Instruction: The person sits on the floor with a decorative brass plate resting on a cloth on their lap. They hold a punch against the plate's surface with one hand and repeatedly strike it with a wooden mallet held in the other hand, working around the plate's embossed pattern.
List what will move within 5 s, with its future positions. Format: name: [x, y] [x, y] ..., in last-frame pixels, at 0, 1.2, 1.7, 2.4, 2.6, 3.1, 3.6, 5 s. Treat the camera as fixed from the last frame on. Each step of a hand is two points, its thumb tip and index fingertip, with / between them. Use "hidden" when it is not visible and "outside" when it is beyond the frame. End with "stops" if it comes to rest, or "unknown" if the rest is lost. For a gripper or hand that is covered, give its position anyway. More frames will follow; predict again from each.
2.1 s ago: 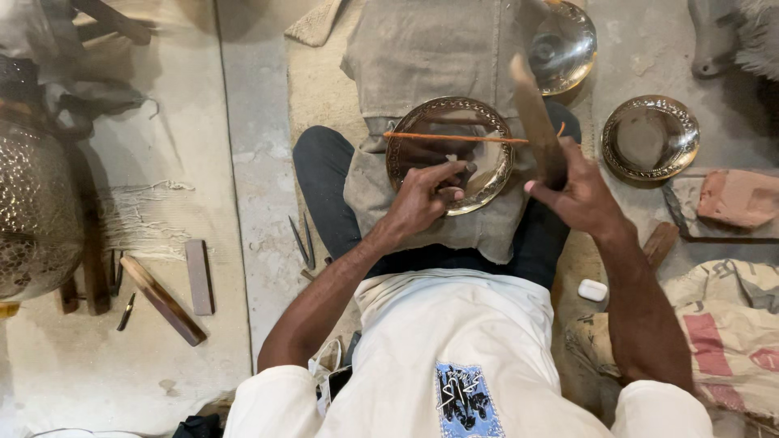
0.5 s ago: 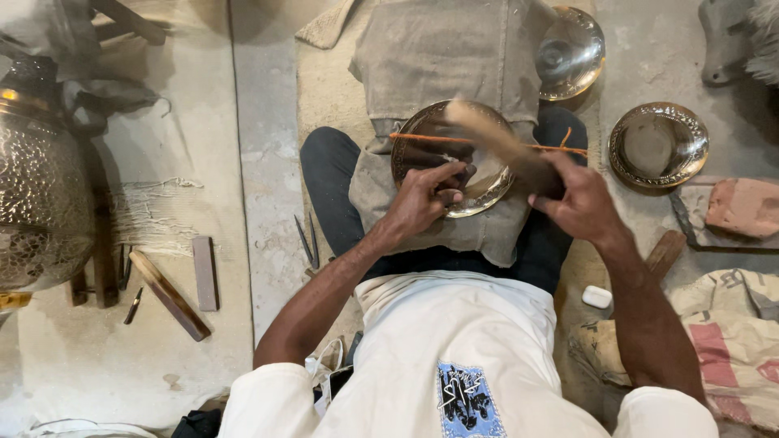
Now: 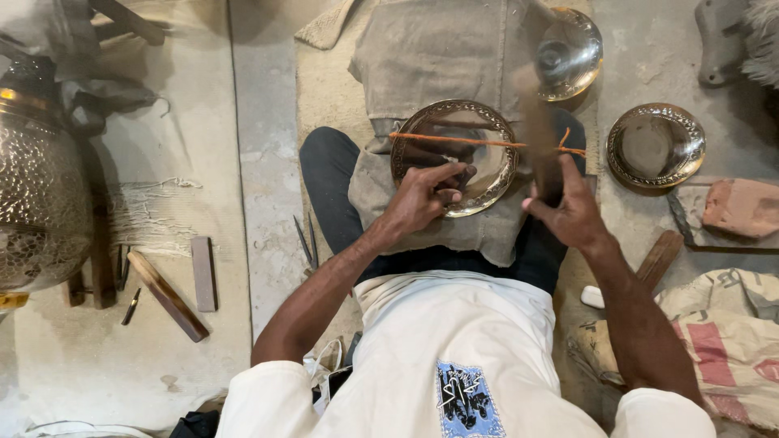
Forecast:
wooden mallet stick: [540, 140] [503, 172] [500, 178] [510, 157] [577, 130] [560, 142] [502, 179] [537, 193]
right hand: [525, 206]/[537, 163] [525, 217]/[535, 184] [518, 223]/[532, 187] [525, 212]/[537, 176] [530, 195]/[547, 174] [522, 215]/[543, 187] [517, 231]/[536, 209] [505, 248]/[522, 232]

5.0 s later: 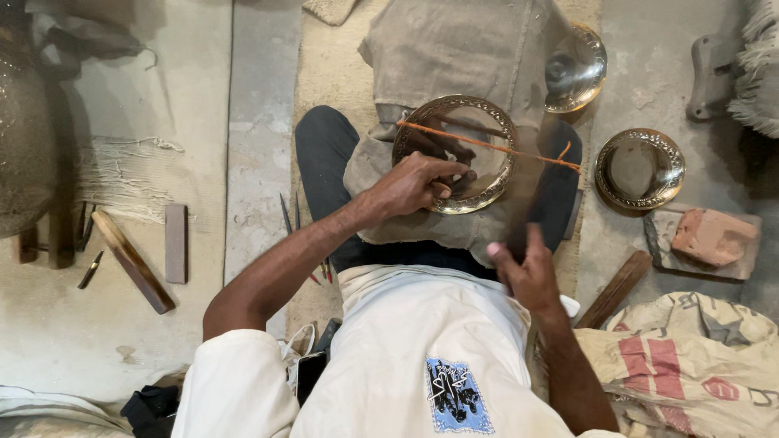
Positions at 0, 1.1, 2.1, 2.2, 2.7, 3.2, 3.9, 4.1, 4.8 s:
wooden mallet stick: [526, 201] [491, 202] [488, 209] [531, 211] [496, 219] [535, 229] [545, 189] [550, 118] [551, 91]
small metal punch: [466, 179] [459, 180] [458, 183] [461, 184] [461, 184] [460, 181] [444, 152] [416, 112] [433, 152]
left hand: [448, 192]/[465, 169] [444, 192]/[464, 168] [441, 190]/[467, 172] [441, 193]/[468, 174] [442, 191]/[468, 174] [439, 192]/[468, 177] [438, 171]/[461, 152] [413, 137]/[418, 98] [418, 173]/[437, 146]
right hand: [489, 250]/[506, 236] [483, 255]/[499, 244] [476, 262]/[493, 251] [482, 262]/[499, 251] [489, 274]/[509, 252] [482, 279]/[494, 268] [498, 247]/[531, 229] [500, 187]/[537, 163] [516, 172]/[536, 140]

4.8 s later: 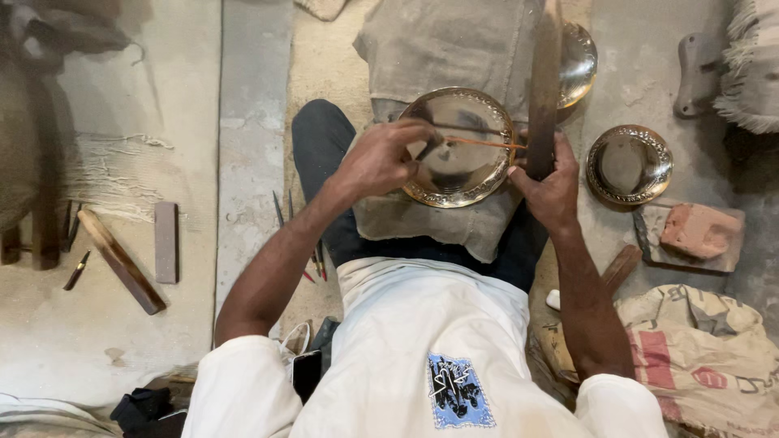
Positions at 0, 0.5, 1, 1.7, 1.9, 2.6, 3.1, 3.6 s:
wooden mallet stick: [544, 88] [570, 71] [542, 81] [517, 135] [498, 145] [506, 138] [547, 112] [507, 156]
small metal punch: [427, 148] [366, 80] [445, 141] [475, 164] [472, 173] [477, 167] [480, 167] [476, 175]
orange cord: [477, 142] [461, 92] [460, 123] [429, 120] stops
left hand: [412, 169]/[432, 142] [369, 88]/[384, 49] [443, 163]/[450, 129] [474, 184]/[473, 153] [476, 185]/[472, 168] [474, 187]/[476, 157] [474, 189]/[477, 161] [477, 189]/[479, 170]
right hand: [510, 168]/[529, 136] [518, 128]/[551, 108] [524, 147]/[548, 117] [547, 163]/[558, 143] [562, 165]/[550, 147] [554, 169]/[540, 140] [542, 174]/[546, 159] [553, 180]/[550, 155]

